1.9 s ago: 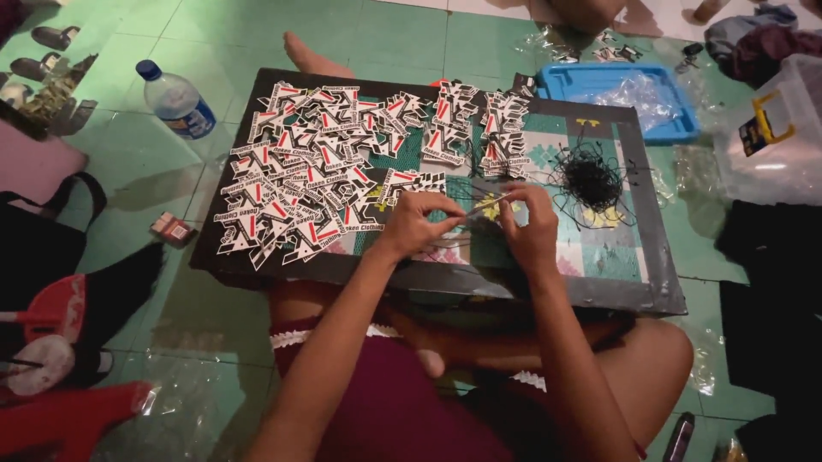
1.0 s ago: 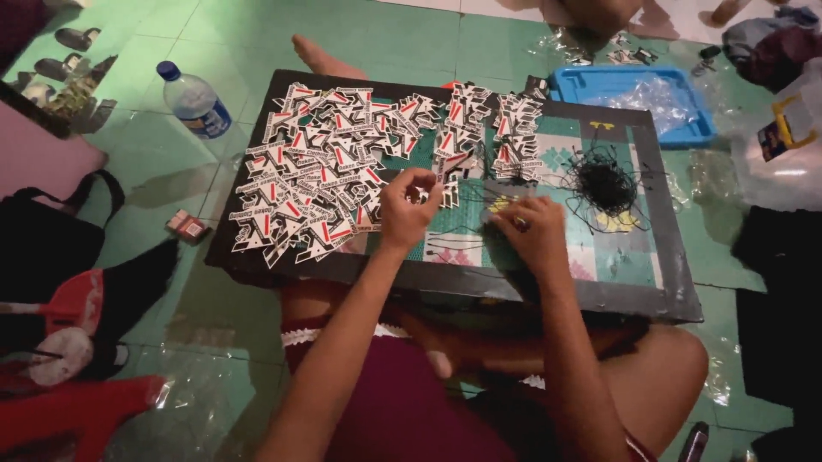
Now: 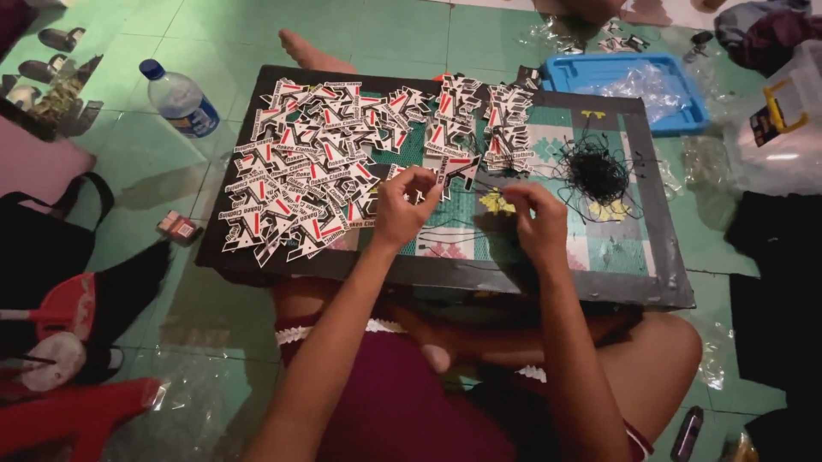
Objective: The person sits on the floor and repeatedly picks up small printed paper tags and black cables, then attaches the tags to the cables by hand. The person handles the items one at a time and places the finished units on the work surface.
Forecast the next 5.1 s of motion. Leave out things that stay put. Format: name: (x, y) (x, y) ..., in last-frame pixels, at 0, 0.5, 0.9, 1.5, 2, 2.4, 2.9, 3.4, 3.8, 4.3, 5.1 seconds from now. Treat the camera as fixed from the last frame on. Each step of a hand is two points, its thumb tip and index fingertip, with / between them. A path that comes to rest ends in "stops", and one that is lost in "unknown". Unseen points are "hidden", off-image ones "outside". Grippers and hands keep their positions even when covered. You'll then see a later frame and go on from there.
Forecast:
white, black and red printed paper tag: (457, 172) (459, 174) (470, 184) (485, 205) (482, 201) (477, 204) (419, 153) (400, 173) (401, 177) stops
thin black cable: (502, 203) (498, 193) (496, 193) (495, 208) (492, 206) (489, 212) (494, 185) (475, 191) (473, 193) (479, 195) (476, 207)
left hand: (443, 189)/(439, 187) (445, 192)/(442, 189) (450, 201)/(449, 197) (462, 225)/(465, 219) (457, 214)/(461, 209) (453, 202)/(456, 200) (397, 165)/(394, 159) (381, 181)/(380, 180) (380, 181)/(377, 182) (394, 187)/(382, 188) (399, 185)/(392, 189)
right hand: (513, 193)/(502, 192) (507, 196)/(498, 192) (499, 199)/(500, 194) (499, 204)/(502, 202) (488, 212)/(498, 186) (488, 218)/(492, 209) (525, 186)/(533, 189) (500, 198)/(506, 192) (499, 198)/(504, 193) (513, 208)/(514, 201) (516, 221)/(516, 219)

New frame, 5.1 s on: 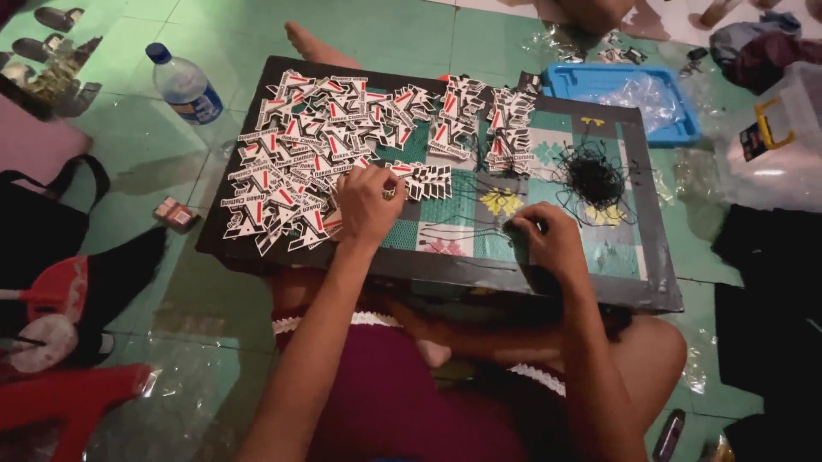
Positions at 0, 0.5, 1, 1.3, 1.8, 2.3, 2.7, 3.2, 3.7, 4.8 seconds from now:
left hand: (401, 180)/(394, 184) (404, 182)/(396, 185) (407, 183)/(399, 187) (407, 184)/(400, 187) (406, 183)/(400, 187) (407, 184)/(400, 188) (407, 183)/(400, 188) (407, 184)/(400, 187) (422, 198)/(420, 188) (421, 201)/(419, 186)
right hand: (514, 221)/(514, 219) (515, 302)/(478, 234) (527, 295)/(482, 238) (527, 294)/(486, 234) (526, 293)/(485, 234) (496, 307)/(486, 231) (506, 294)/(496, 229) (508, 275)/(497, 239) (517, 255)/(515, 243) unknown

